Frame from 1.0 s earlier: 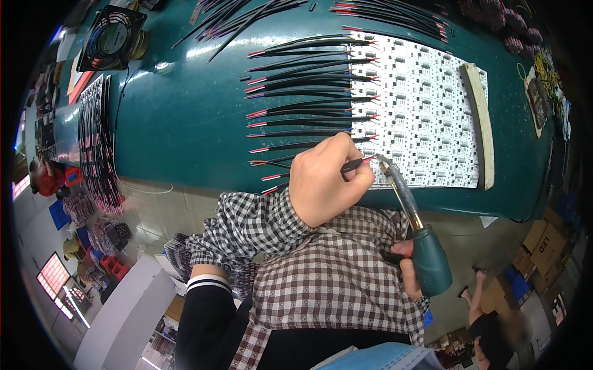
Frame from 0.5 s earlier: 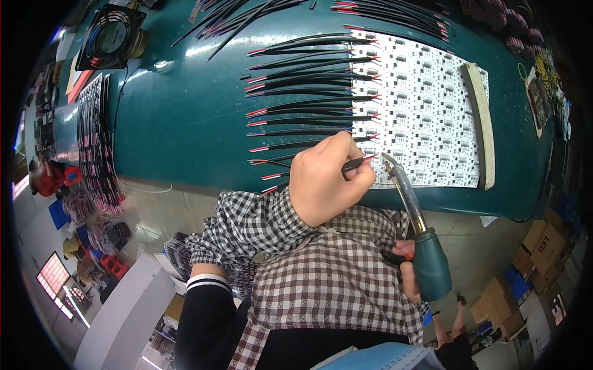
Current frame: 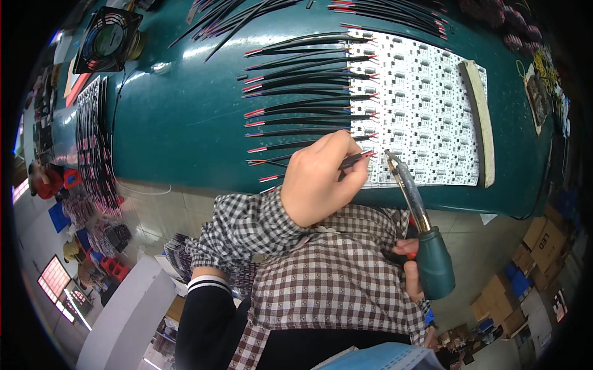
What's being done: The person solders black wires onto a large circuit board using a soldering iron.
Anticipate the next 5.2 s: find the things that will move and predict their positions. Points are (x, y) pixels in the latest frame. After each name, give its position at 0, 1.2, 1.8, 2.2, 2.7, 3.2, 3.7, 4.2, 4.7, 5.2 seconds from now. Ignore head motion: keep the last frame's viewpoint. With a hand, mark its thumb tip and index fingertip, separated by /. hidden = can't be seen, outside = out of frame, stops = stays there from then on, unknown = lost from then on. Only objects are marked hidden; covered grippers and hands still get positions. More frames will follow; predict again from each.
green-handled soldering iron: (427, 235) (427, 233) (419, 235) (415, 234) (414, 233) (422, 236) (420, 235) (419, 233) (422, 236) (424, 236)
black wire with red tips: (317, 170) (293, 153) stops
black wire with red tips: (277, 188) (334, 168) (315, 172) (315, 172) (315, 172) (314, 172) (316, 173) (316, 175) (315, 176) (312, 180)
left hand: (357, 159)/(351, 156) (356, 165)/(351, 162) (355, 167)/(347, 160) (356, 167)/(348, 160) (356, 167)/(348, 160) (355, 166)/(348, 160) (356, 165)/(349, 161) (358, 167)/(350, 162) (357, 168)/(350, 162) (355, 173)/(354, 171)
right hand: (398, 262)/(406, 247) (398, 264)/(414, 233) (391, 265)/(402, 246) (389, 264)/(399, 248) (388, 263)/(398, 250) (395, 265)/(405, 241) (395, 264)/(400, 247) (393, 263)/(398, 250) (394, 267)/(406, 241) (398, 265)/(406, 245)

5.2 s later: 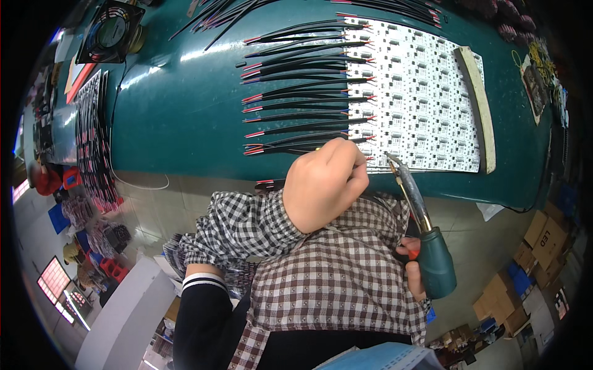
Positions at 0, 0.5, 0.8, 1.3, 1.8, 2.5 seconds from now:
green-handled soldering iron: (428, 232) (426, 234) (425, 236) (423, 236) (428, 240) (455, 211)
left hand: (357, 167)/(356, 165) (357, 167)/(355, 166) (360, 168)/(355, 168) (361, 168)/(355, 168) (361, 169)/(355, 169) (332, 145)/(342, 137)
right hand: (402, 263)/(410, 242) (400, 265)/(408, 245) (398, 267)/(405, 249) (395, 266)/(403, 250) (397, 267)/(405, 251) (441, 246)/(435, 220)

